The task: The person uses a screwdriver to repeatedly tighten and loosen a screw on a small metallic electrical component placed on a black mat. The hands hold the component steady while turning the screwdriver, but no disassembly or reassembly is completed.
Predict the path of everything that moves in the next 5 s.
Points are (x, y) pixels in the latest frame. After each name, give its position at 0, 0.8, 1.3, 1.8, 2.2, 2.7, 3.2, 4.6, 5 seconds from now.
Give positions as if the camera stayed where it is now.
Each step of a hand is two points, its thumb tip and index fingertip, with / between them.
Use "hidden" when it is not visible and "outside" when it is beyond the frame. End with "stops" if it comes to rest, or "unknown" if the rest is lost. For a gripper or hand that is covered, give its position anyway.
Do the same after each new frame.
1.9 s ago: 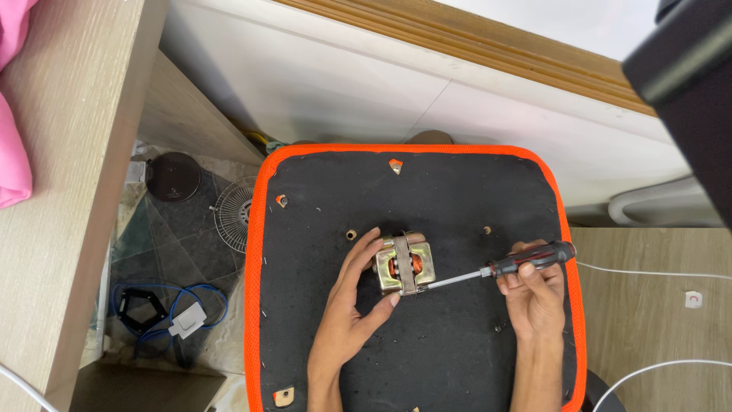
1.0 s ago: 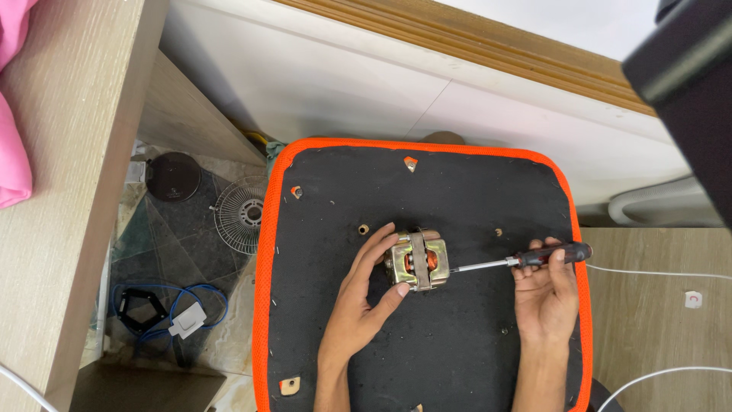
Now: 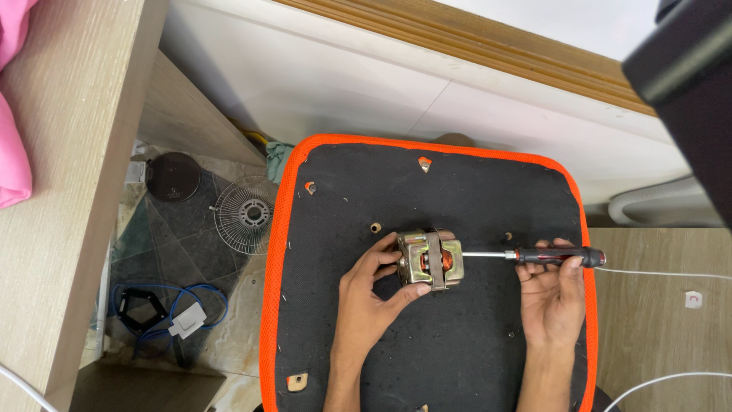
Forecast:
screwdriver with black and red handle: (530, 255) (526, 257) (527, 260) (525, 266) (532, 270) (524, 266) (533, 273) (529, 268) (525, 265)
left hand: (427, 286)/(401, 256) (424, 278)/(399, 256) (444, 285)/(402, 237) (442, 280)/(402, 236) (441, 271)/(397, 238) (442, 273)/(397, 235) (441, 278)/(401, 236) (443, 279)/(421, 235) (444, 278)/(429, 241)
right hand: (578, 257)/(557, 246) (576, 255)/(553, 245) (583, 256)/(556, 248) (573, 259)/(551, 253) (590, 273)/(559, 265) (554, 274)/(547, 256) (556, 275)/(557, 265) (553, 264)/(551, 257) (547, 262)/(542, 251)

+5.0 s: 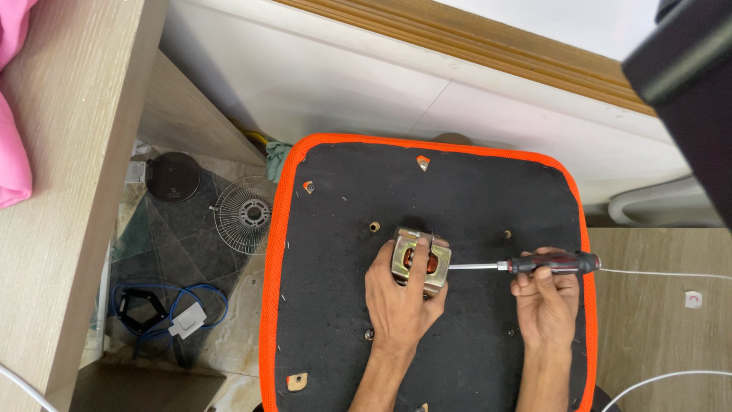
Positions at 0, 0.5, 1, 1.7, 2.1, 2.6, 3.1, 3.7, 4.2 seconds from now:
left hand: (440, 279)/(424, 242) (452, 267)/(448, 250) (443, 262)/(441, 263) stops

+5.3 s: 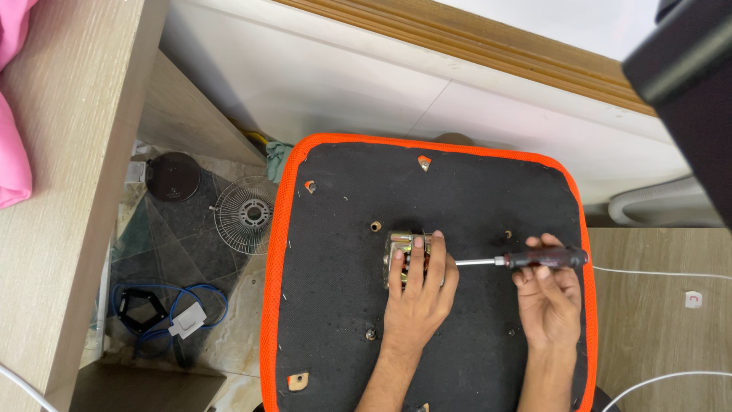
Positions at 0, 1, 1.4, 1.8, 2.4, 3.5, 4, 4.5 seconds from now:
screwdriver with black and red handle: (515, 260) (516, 264) (516, 266) (515, 267) (530, 262) (514, 275) stops
left hand: (443, 262)/(442, 262) (443, 262)/(441, 264) (443, 262)/(441, 263) (443, 262)/(441, 264) (448, 278)/(418, 239) (406, 297)/(408, 247) (411, 301)/(403, 257) (414, 300)/(403, 258)
right hand: (541, 271)/(546, 245) (541, 259)/(541, 252) (542, 268)/(543, 248) (548, 269)/(547, 248) (582, 262)/(564, 250) (563, 275)/(545, 258) (564, 273)/(546, 258) (570, 268)/(546, 255)

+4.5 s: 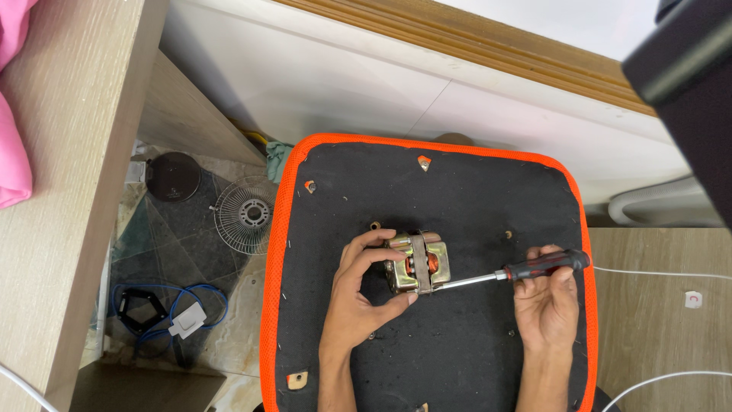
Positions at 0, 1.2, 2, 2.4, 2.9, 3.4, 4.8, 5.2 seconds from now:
right hand: (570, 269)/(546, 255) (562, 275)/(561, 239) (555, 266)/(563, 233) (560, 264)/(562, 239) (566, 269)/(564, 244) (567, 264)/(560, 238) (558, 267)/(547, 251) (560, 267)/(541, 262)

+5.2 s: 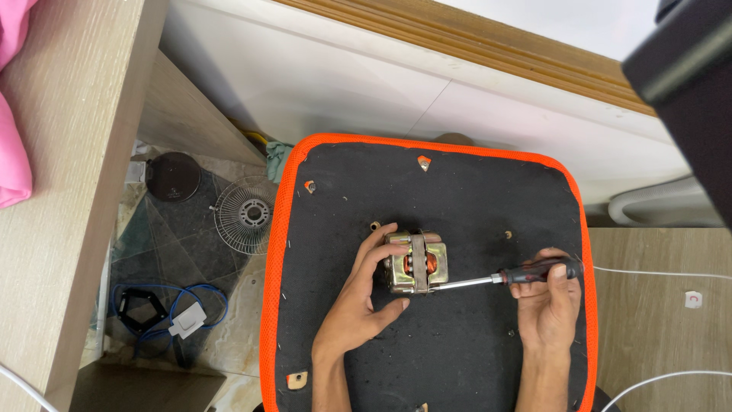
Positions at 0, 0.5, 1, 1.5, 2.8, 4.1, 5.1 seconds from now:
left hand: (407, 307)/(406, 250) (414, 301)/(406, 252) (418, 309)/(407, 251) (417, 296)/(406, 248) (442, 295)/(400, 230) (438, 292)/(392, 229) (431, 292)/(389, 228)
right hand: (561, 267)/(541, 262) (562, 273)/(544, 262) (557, 276)/(545, 255) (559, 278)/(558, 243) (549, 273)/(543, 267) (538, 269)/(532, 239) (536, 253)/(528, 246)

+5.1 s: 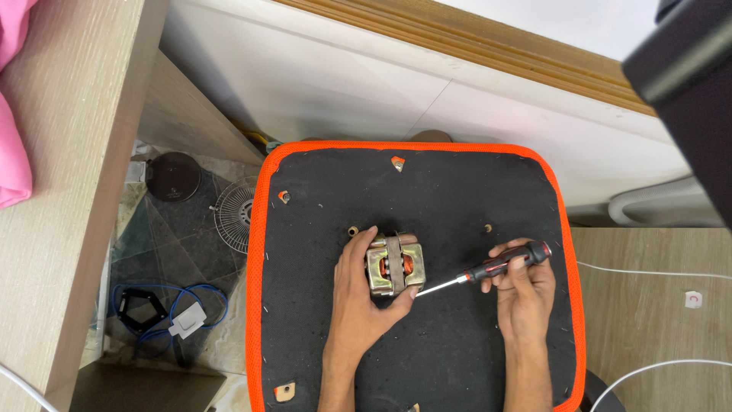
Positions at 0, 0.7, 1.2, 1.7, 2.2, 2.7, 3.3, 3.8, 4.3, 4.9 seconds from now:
left hand: (413, 294)/(371, 230) (395, 291)/(373, 232) (390, 298)/(373, 233) stops
right hand: (518, 255)/(510, 248) (552, 253)/(529, 246) (537, 261)/(525, 244) (530, 273)/(527, 253) (527, 264)/(526, 252) (524, 273)/(527, 252) (526, 265)/(561, 223) (537, 260)/(540, 243) (534, 256)/(536, 255) (532, 264)/(543, 226)

